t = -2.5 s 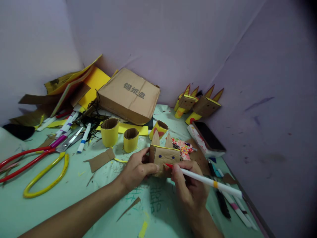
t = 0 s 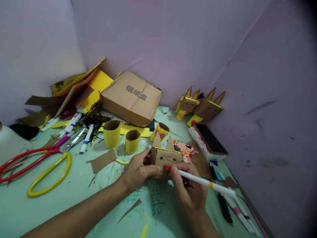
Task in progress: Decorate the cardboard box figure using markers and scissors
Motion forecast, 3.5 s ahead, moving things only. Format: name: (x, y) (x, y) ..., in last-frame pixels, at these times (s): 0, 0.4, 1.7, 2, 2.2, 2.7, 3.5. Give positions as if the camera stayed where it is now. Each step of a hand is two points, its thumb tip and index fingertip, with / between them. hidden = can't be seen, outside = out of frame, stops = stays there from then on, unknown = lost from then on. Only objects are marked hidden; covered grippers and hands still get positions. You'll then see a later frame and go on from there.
white marker with red tip and orange band: (200, 180) (200, 181) (203, 179) (223, 181) (222, 186) (215, 185) (213, 183)
left hand: (161, 170)/(164, 156) (161, 170)/(164, 156) (164, 170)/(164, 154) (168, 169)/(164, 153) stops
right hand: (172, 168)/(170, 173) (173, 169)/(170, 174) (174, 167)/(172, 173) (191, 165)/(188, 170) (191, 169)/(189, 175) (185, 169)/(183, 175) (184, 168)/(182, 174)

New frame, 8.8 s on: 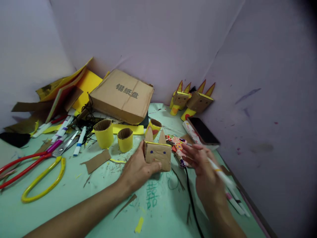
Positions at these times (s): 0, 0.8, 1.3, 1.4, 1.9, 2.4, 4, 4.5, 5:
white marker with red tip and orange band: (214, 167) (202, 177) (201, 171) (200, 171) (201, 171) (204, 177) hidden hidden (211, 160)
right hand: (198, 149)/(191, 148) (174, 162)/(174, 163) (173, 158)/(174, 165) (173, 159)/(173, 166) (173, 159)/(174, 166) (182, 158)/(177, 160) unknown

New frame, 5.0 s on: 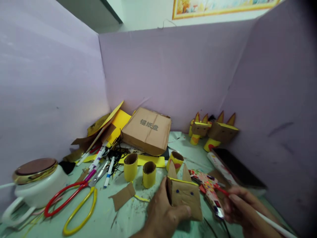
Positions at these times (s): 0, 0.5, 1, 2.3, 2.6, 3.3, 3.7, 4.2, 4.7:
white marker with red tip and orange band: (258, 214) (225, 213) (223, 215) (221, 212) (218, 212) (224, 215) (225, 213) stops
left hand: (188, 211)/(176, 178) (186, 202)/(175, 177) (189, 201)/(174, 175) (185, 202)/(168, 176) (188, 204)/(167, 176) (190, 211)/(171, 181) (193, 216)/(178, 180) (195, 206)/(173, 170) (199, 212)/(173, 172)
right hand: (227, 194)/(226, 199) (202, 204)/(200, 190) (200, 204)/(201, 191) (201, 217)/(196, 183) (197, 229)/(195, 186) (206, 232)/(196, 192) (205, 226)/(198, 192) (199, 206)/(194, 191) (202, 204)/(198, 188)

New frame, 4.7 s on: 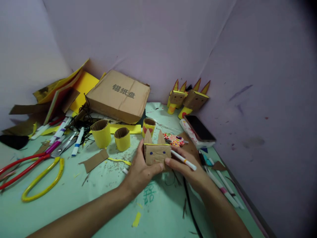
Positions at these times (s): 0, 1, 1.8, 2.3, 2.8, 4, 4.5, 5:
white marker with red tip and orange band: (182, 159) (202, 172) (204, 172) (202, 172) stops
right hand: (166, 157)/(166, 147) (175, 161)/(173, 167) (176, 160)/(175, 166) (175, 161)/(174, 166) stops

